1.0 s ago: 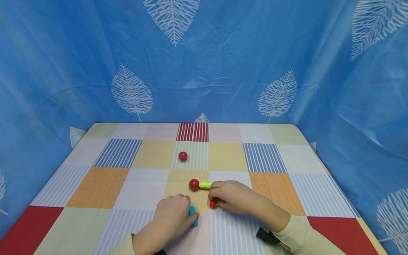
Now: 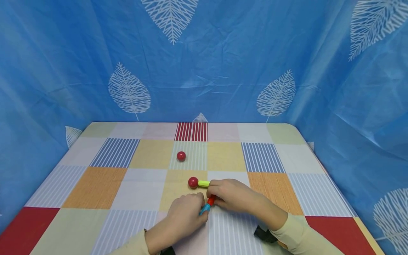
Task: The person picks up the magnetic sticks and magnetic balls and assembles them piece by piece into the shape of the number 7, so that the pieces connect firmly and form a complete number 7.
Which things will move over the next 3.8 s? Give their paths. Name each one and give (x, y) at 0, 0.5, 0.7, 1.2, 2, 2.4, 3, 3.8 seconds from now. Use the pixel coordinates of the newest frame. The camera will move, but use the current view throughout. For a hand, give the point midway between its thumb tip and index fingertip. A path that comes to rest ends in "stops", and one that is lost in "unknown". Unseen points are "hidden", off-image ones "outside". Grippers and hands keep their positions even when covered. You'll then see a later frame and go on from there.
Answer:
red magnetic ball: (181, 156) (181, 156) (181, 156) (180, 158) (180, 161) (178, 167) (177, 184) (184, 208)
left hand: (204, 213) (207, 209) (202, 197) (192, 162) (182, 162) (181, 168) (179, 187) (188, 212)
right hand: (212, 202) (213, 202) (213, 202) (213, 202) (213, 203) (212, 207) (210, 211) (210, 211)

